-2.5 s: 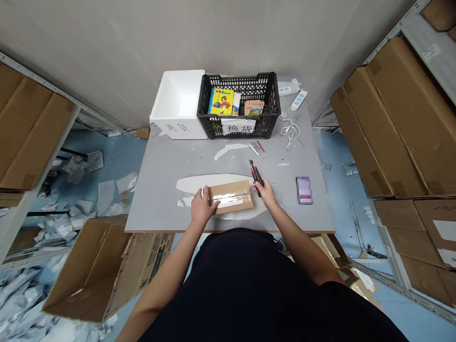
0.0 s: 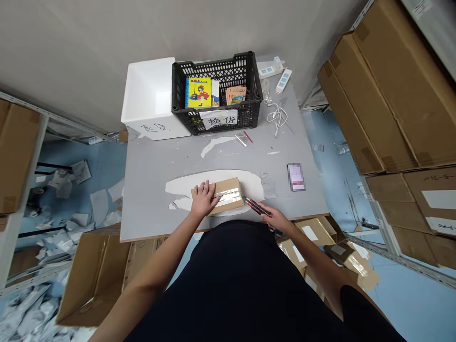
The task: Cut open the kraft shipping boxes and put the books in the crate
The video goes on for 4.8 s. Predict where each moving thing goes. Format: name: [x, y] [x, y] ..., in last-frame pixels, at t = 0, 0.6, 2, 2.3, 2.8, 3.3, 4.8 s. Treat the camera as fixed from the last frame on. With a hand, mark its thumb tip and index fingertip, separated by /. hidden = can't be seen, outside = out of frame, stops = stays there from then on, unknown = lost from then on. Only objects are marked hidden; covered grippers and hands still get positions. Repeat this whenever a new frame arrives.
small kraft shipping box: [223, 195] [223, 197] [216, 200] [216, 201] [216, 197] [215, 195] [216, 199]
red and black utility knife: [257, 207] [262, 215] [251, 192] stops
left hand: [218, 198]/[215, 184] [218, 199]/[215, 185] [213, 214]/[216, 205] [213, 214]/[216, 207] [214, 216]/[210, 204] [212, 213]/[211, 211] [189, 212]/[190, 212]
right hand: [261, 217]/[257, 203] [265, 223]/[260, 209] [221, 197]/[212, 188] [220, 191]/[210, 186] [216, 185]/[216, 181] [216, 184]/[216, 178] [240, 199]/[242, 199]

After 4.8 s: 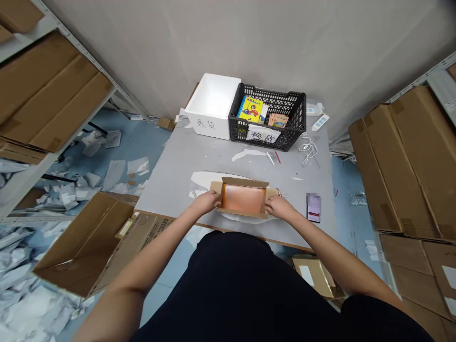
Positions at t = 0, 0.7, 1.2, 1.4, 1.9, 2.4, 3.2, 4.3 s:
left hand: [217, 203]/[217, 203] [230, 201]/[233, 193] [230, 191]/[233, 190] [230, 191]/[232, 188] [231, 190]/[233, 189] [232, 191]/[235, 189] [234, 193]/[236, 194] [239, 207]/[240, 196]
right hand: [266, 207]/[266, 208] [250, 192]/[249, 190] [257, 196]/[257, 194] [255, 196]/[257, 191] [256, 195]/[253, 189] [255, 200]/[249, 189] [249, 197]/[247, 191] [245, 207]/[243, 207]

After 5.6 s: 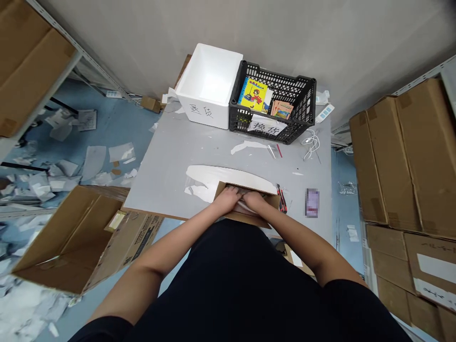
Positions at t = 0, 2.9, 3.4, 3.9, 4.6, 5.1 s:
small kraft shipping box: [247, 203] [250, 206] [251, 206] [258, 205] [263, 220] [263, 220]
white bubble wrap sheet: [244, 202] [252, 196] [252, 195] [253, 197] [249, 197] [254, 198]
left hand: [235, 201]/[239, 199] [232, 186]/[238, 188] [234, 187]/[238, 190] [227, 187]/[234, 191] [224, 187]/[232, 190] [227, 183]/[241, 177]
right hand: [246, 199]/[244, 201] [246, 214]/[243, 213] [254, 207]/[256, 206] [265, 210]/[266, 207] [262, 208]/[264, 206] [263, 209]/[265, 212]

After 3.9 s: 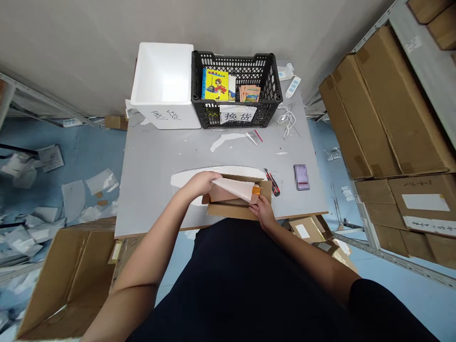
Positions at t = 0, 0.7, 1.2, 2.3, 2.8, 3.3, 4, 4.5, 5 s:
small kraft shipping box: [237, 197] [245, 208] stops
orange-yellow book: [236, 189] [232, 191] [231, 187] [233, 179] [233, 178] [239, 171] [241, 172] [250, 164] [244, 173]
white bubble wrap sheet: [233, 189] [229, 191] [233, 191] [245, 208] [243, 204] stops
left hand: [210, 187]/[218, 188] [207, 187]/[216, 188] [207, 183]/[221, 173] [232, 212]/[231, 214] [232, 200]/[242, 192] [230, 193]/[240, 182] [218, 192]/[210, 171] [219, 188]/[220, 176] [215, 180]/[215, 177]
right hand: [255, 198]/[256, 194] [252, 197]/[254, 194] [252, 197]/[255, 199] [258, 188]/[261, 192] [259, 189]/[261, 192] [259, 188]/[259, 190] [262, 189]/[261, 189] [276, 181]/[274, 183] [270, 184]/[277, 164]

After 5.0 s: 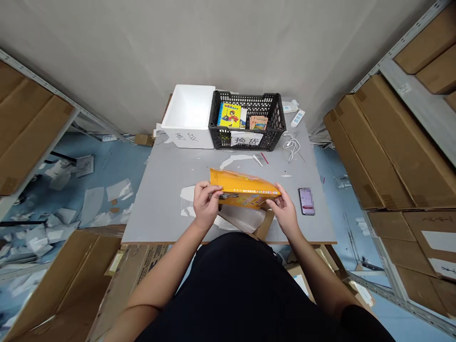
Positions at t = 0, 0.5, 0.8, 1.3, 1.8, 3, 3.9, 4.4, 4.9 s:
orange-yellow book: [245, 188] [254, 188] [255, 186] [248, 175] [249, 190] [252, 213] [241, 201] [244, 201] [233, 209]
left hand: [219, 191]/[220, 189] [220, 185]/[217, 180] [233, 191]/[233, 192] [225, 188]/[225, 183] [227, 197]/[229, 191] [250, 216]/[249, 206] [218, 200]/[222, 190] [224, 199]/[225, 187] [234, 198]/[240, 191]
right hand: [269, 200]/[276, 183] [285, 183]/[289, 181] [274, 169]/[276, 165] [278, 178]/[268, 173] [280, 195]/[269, 190] [249, 206]/[242, 200] [267, 194]/[246, 197] unknown

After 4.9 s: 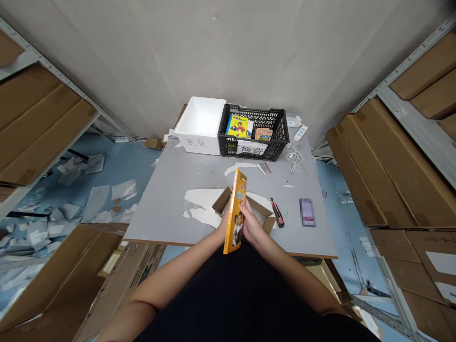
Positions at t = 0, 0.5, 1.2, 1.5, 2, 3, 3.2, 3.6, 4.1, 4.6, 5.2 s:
small kraft shipping box: [244, 212] [244, 212] [244, 212] [244, 212] [244, 212] [244, 212] [244, 212] [244, 202] [252, 220] [245, 259] outside
orange-yellow book: [236, 211] [240, 210] [242, 206] [247, 199] [243, 175] [238, 129] stops
white bubble wrap sheet: [242, 215] [242, 215] [242, 215] [242, 215] [242, 215] [242, 215] [242, 215] [242, 215] [242, 217] [240, 239] [280, 328]
left hand: [239, 199]/[244, 193] [228, 197]/[235, 193] [228, 199]/[228, 194] [234, 204]/[234, 198] [229, 170]/[229, 168] [222, 140]/[222, 137] [222, 160]/[221, 157] [221, 195]/[222, 193] [221, 207]/[224, 205] [219, 224]/[223, 220] [288, 318]/[286, 304]
right hand: [242, 202]/[239, 193] [258, 197]/[257, 197] [262, 212]/[257, 202] [264, 203]/[262, 196] [255, 173]/[255, 169] [246, 128]/[246, 126] [259, 144]/[258, 141] [278, 215]/[284, 209] [269, 231]/[267, 225] [268, 282]/[267, 271] outside

